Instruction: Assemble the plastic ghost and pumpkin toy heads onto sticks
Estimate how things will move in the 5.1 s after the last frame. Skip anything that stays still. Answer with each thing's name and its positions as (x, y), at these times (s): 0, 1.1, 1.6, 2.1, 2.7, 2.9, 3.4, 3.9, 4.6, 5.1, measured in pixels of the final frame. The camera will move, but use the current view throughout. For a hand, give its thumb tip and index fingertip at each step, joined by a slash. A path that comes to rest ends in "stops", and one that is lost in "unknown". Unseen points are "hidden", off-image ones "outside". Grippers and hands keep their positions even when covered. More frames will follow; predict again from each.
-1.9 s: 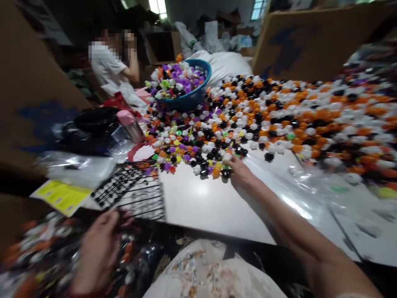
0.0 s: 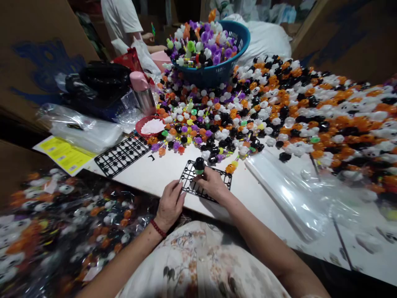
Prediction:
black plastic grid rack: (207, 180) (211, 179) (215, 181) (214, 186) (220, 181) (219, 181) (217, 187) (215, 183) stops
black toy head on green stick: (199, 165) (193, 178) (187, 178) (184, 178) (186, 177) (185, 180) (184, 180) (186, 184) stops
black toy head on purple stick: hidden hidden hidden (223, 150) (195, 166) (192, 168) (191, 169) stops
black toy head on yellow stick: hidden hidden hidden hidden hidden hidden hidden (208, 146) (200, 155) (203, 159)
left hand: (183, 194)/(184, 183) (183, 189)/(185, 185) (183, 189)/(182, 189) (191, 183)/(187, 185) (189, 185)/(187, 186) (189, 184)/(186, 187) (190, 184)/(186, 187) (191, 188)/(185, 191) (190, 191)/(186, 190) (187, 193)/(187, 188)
right hand: (196, 179)/(197, 177) (187, 186)/(190, 188) (187, 188)/(185, 187) (223, 158)/(221, 156) (195, 176)/(192, 176) (196, 177)/(193, 177) (201, 173)/(198, 169) (216, 153)/(212, 155) (205, 167)/(204, 167) (204, 169)/(205, 167)

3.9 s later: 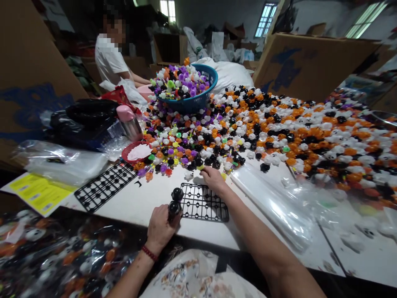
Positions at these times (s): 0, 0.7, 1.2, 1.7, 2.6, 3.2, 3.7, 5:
black toy head on yellow stick: (193, 166) (187, 175) (193, 178) (200, 177) (184, 184) stops
orange pumpkin head on stick: (223, 175) (223, 175) (223, 175) (223, 175) (223, 175) (224, 179) (213, 176) (181, 175)
left hand: (180, 212)/(175, 216) (179, 215)/(176, 214) (177, 218)/(176, 213) (158, 198)/(162, 189) (175, 192)/(179, 176) (201, 253)/(216, 235) (210, 230)/(213, 210) (179, 178)/(179, 167)
right hand: (202, 172)/(199, 174) (193, 187)/(192, 188) (192, 190)/(193, 187) (186, 188)/(187, 185) (184, 192)/(180, 192) (226, 180)/(220, 172) (218, 178)/(214, 172) (183, 185)/(181, 183)

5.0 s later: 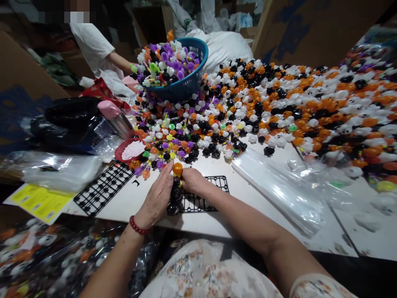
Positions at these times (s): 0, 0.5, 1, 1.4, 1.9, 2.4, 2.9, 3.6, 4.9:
black plastic grid rack: (202, 194) (202, 194) (202, 194) (202, 194) (202, 194) (202, 194) (177, 192) (182, 187) (182, 190)
orange pumpkin head on stick: (177, 170) (178, 175) (153, 168) stops
white ghost head on stick: hidden hidden hidden (216, 147) (186, 181) (174, 185) (170, 196) stops
black toy head on stick: hidden hidden hidden hidden (209, 164) (209, 164) (209, 164) (209, 161) (175, 186)
left hand: (172, 176)/(173, 162) (177, 175)/(181, 165) (200, 233)/(214, 211) (204, 213)/(203, 196) (188, 215)/(187, 200) (180, 219)/(177, 205) (179, 220)/(180, 208) (177, 216)/(181, 209) (176, 222)/(176, 209)
right hand: (181, 180)/(179, 178) (180, 181)/(176, 178) (229, 144)/(222, 141) (218, 151)/(216, 150) (187, 189)/(186, 188) (174, 199)/(175, 195) (173, 203)/(175, 201) (198, 172)/(202, 169) (180, 195)/(174, 195)

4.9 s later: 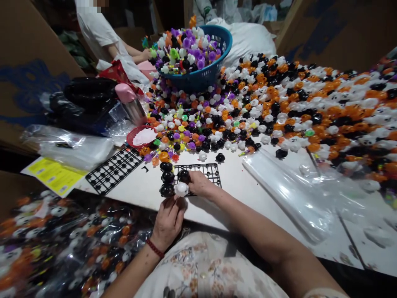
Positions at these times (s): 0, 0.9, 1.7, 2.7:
black plastic grid rack: (196, 179) (204, 189) (202, 189) (200, 196)
black toy head on green stick: (166, 190) (161, 185) stops
black toy head on yellow stick: (166, 167) (173, 163) stops
orange pumpkin head on stick: (164, 156) (177, 154) stops
white ghost head on stick: (181, 189) (175, 192) stops
black toy head on stick: hidden hidden (252, 137) (190, 167)
left hand: (181, 210)/(183, 198) (172, 205)/(177, 194) (171, 204)/(174, 194) (174, 205)/(178, 196)
right hand: (188, 185)/(182, 185) (183, 188)/(180, 188) (245, 151)/(243, 150) (190, 178)/(187, 174)

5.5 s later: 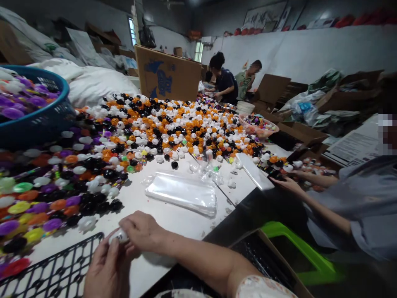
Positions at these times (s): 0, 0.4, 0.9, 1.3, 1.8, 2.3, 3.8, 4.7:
white ghost head: (118, 238) (108, 249) (99, 252) (87, 259) (92, 266) (79, 281) (91, 271) (99, 275)
black plastic toy base: hidden (126, 240) (123, 229) (133, 222) stops
yellow stick with black collar: hidden hidden hidden (124, 185) (124, 189) (114, 201) (110, 248) (115, 265)
left hand: (124, 241)/(126, 229) (103, 251)/(111, 245) (92, 256)/(93, 248) (81, 262)/(86, 254) (85, 264)/(95, 258) (65, 277)/(85, 276) (78, 267)/(95, 268) (86, 269)/(97, 278)
right hand: (119, 226)/(119, 234) (126, 232)/(125, 224) (124, 230)/(119, 229) (119, 181)/(123, 177) (121, 193)/(121, 189) (111, 201)/(114, 197) (107, 248)/(121, 242) (108, 271)/(116, 269)

